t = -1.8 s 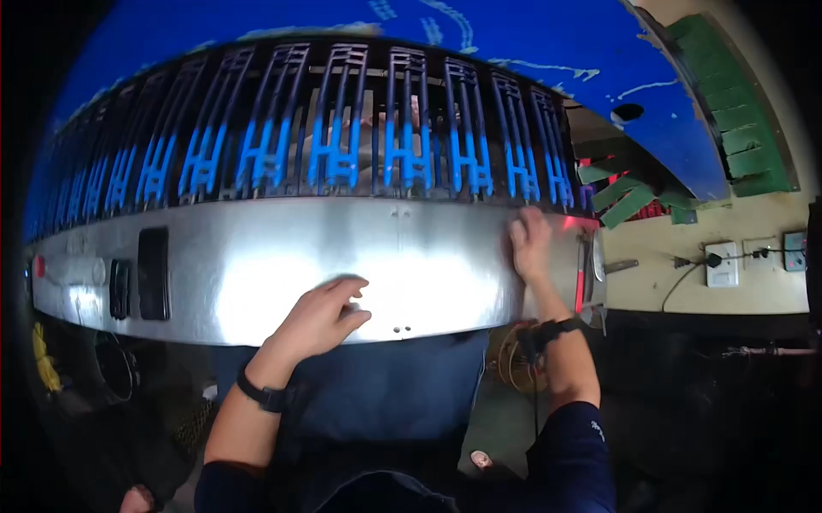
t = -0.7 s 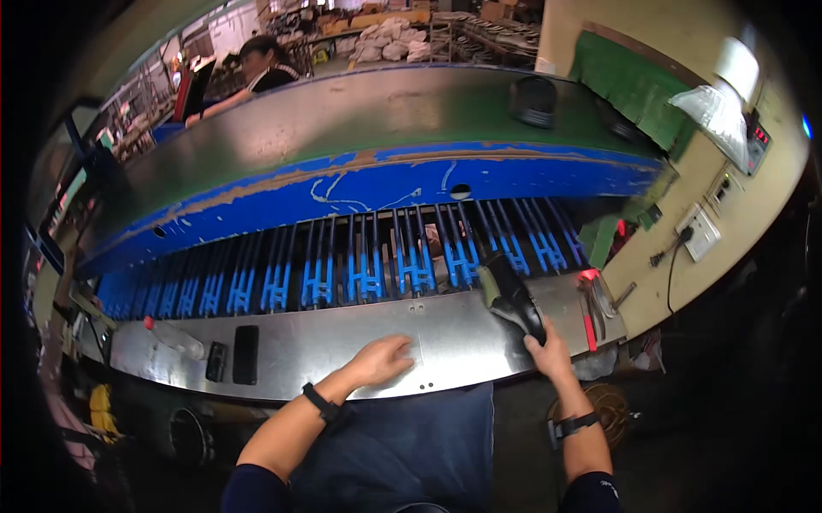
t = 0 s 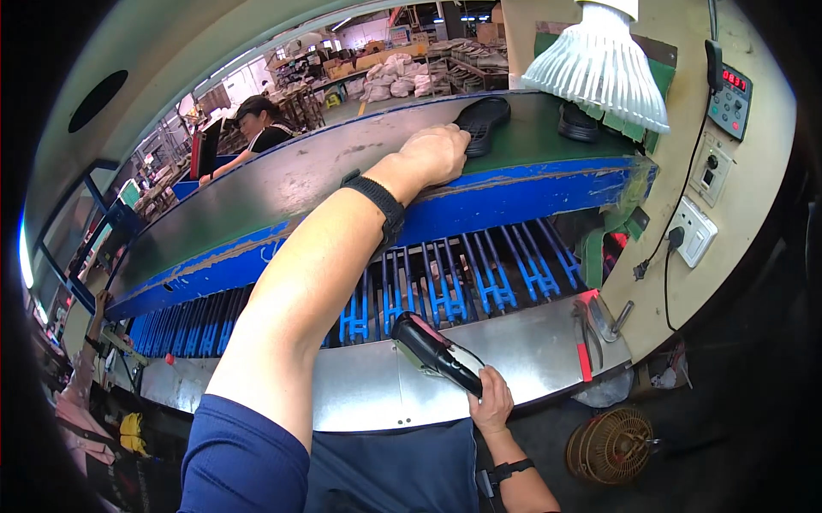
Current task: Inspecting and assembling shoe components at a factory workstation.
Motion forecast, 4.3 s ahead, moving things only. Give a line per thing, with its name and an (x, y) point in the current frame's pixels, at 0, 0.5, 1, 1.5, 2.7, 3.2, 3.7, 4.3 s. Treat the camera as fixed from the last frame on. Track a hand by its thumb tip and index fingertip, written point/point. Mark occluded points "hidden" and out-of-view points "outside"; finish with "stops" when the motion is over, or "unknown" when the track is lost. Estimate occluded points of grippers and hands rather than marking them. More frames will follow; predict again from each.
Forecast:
black shoe upper on green last: (437, 353) (454, 345) (440, 508) (439, 512) (417, 467) (397, 498) outside outside
black rubber sole: (480, 124) (353, 333) (344, 473) (338, 472) (338, 496) outside outside outside
left hand: (460, 163)/(459, 147) (323, 456)/(322, 445) (351, 501)/(352, 492) (286, 427)/(301, 424) (265, 468)/(293, 469) (268, 504)/(298, 492) (243, 503)/(296, 501) outside
right hand: (473, 391)/(483, 371) (485, 375)/(495, 352) (442, 457)/(448, 438) (462, 506)/(434, 497) (393, 435)/(363, 450) (361, 447)/(326, 468) outside outside

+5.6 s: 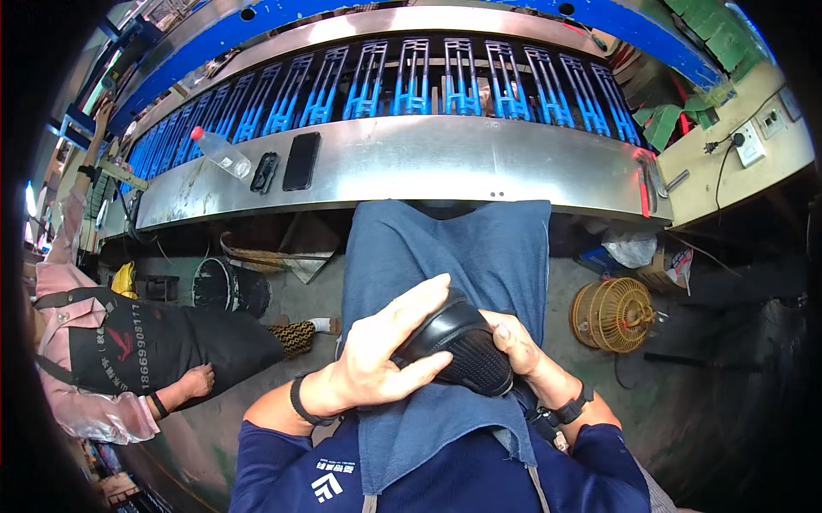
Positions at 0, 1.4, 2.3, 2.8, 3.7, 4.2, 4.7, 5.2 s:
black shoe upper on green last: (467, 351) (522, 334) (392, 321) (400, 329) (442, 268) (450, 247) (456, 230) (459, 199)
black rubber sole: (434, 321) (512, 275) (437, 299) (467, 316) (453, 338) (459, 262) (459, 287) (467, 226)
left hand: (443, 357)/(446, 291) (476, 324)/(512, 232) (350, 260)/(414, 233) (395, 271)/(382, 202) (412, 202)/(430, 202) (445, 171)/(465, 185) (453, 348)/(448, 342) (460, 241)/(452, 221)
right hand: (500, 327)/(457, 325) (560, 281)/(512, 260) (412, 286)/(410, 221) (447, 265)/(420, 221) (463, 323)/(426, 310) (485, 173)/(468, 186) (483, 342)/(485, 333) (473, 241)/(484, 215)

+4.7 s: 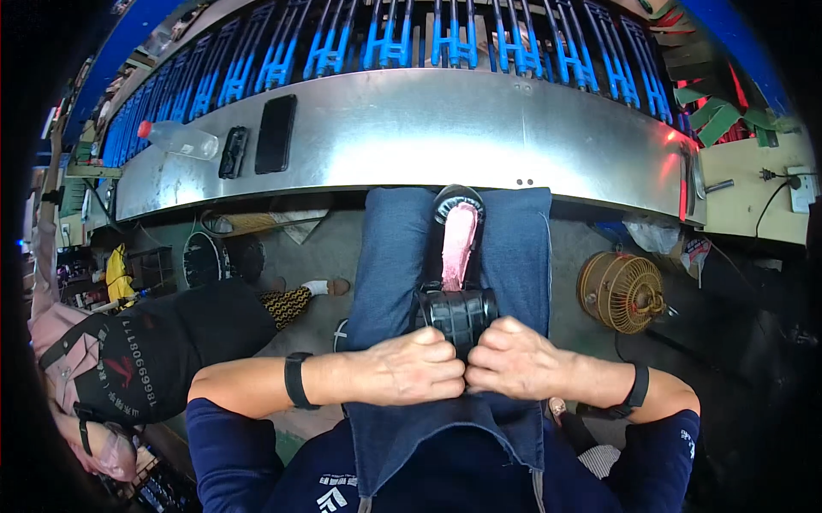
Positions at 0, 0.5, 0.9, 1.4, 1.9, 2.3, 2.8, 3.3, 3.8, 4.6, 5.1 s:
black shoe upper on green last: (456, 244) (462, 215) (468, 202) (462, 297) (448, 255) (467, 301) (470, 272) (456, 285) (548, 293) (347, 57) (292, 31)
black rubber sole: (456, 318) (470, 265) (469, 231) (466, 349) (385, 212) (461, 226) (470, 195) (438, 204) (556, 334) (363, 87) (310, 46)
left hand: (445, 391)/(440, 387) (458, 291)/(450, 259) (447, 232)/(447, 207) (459, 323)/(467, 238) (380, 232)/(367, 146) (462, 305)/(426, 218) (474, 237)/(452, 178) (449, 244)/(408, 189) (455, 333)/(448, 314) (349, 37)/(361, 43) (303, 63)/(287, 46)
right hand: (478, 384)/(482, 376) (476, 286)/(494, 247) (479, 239)/(504, 206) (490, 330)/(465, 288) (544, 209)/(515, 148) (472, 276)/(473, 192) (481, 233)/(483, 176) (462, 235)/(459, 193) (629, 308)/(617, 262) unknown

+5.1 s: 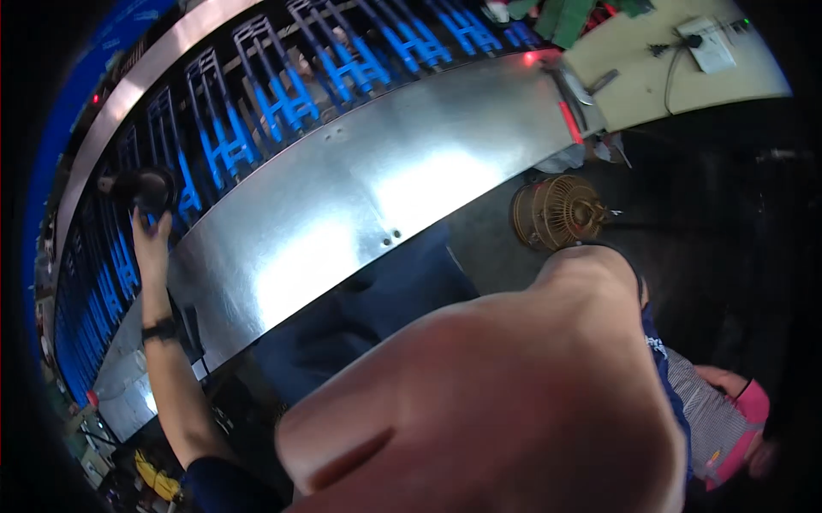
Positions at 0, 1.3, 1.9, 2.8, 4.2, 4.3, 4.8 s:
right hand: (507, 459)/(517, 408) outside outside outside (489, 212)/(488, 210) (492, 212)/(492, 209) (490, 279)/(484, 274)

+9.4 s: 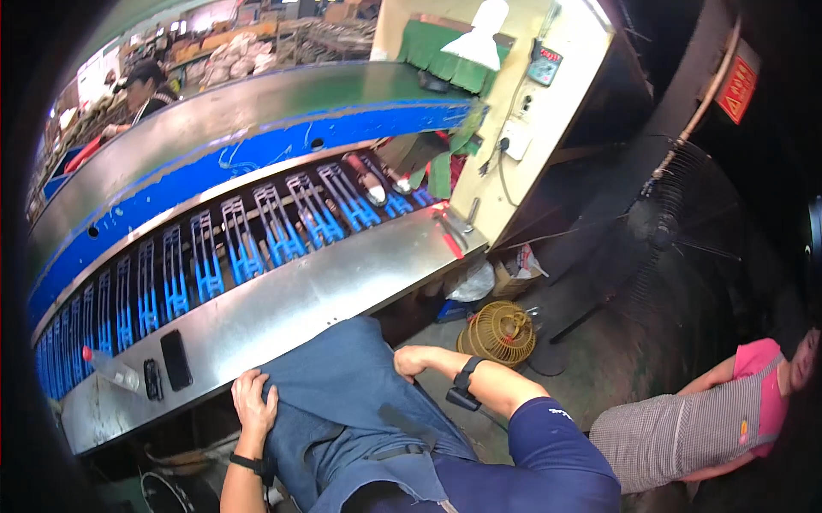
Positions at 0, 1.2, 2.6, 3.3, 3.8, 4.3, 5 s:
black shoe upper on pale last: (366, 178) (388, 202) (385, 248) stops
black rubber sole: (433, 82) (433, 82) (433, 82) (427, 80) (430, 79) (434, 79) (372, 75)
right hand: (411, 374)/(415, 380) (392, 231)/(402, 217) (533, 129)/(529, 108) (459, 93)/(464, 84) (475, 97)/(481, 90) (469, 102)/(468, 97) (465, 89)/(474, 97)

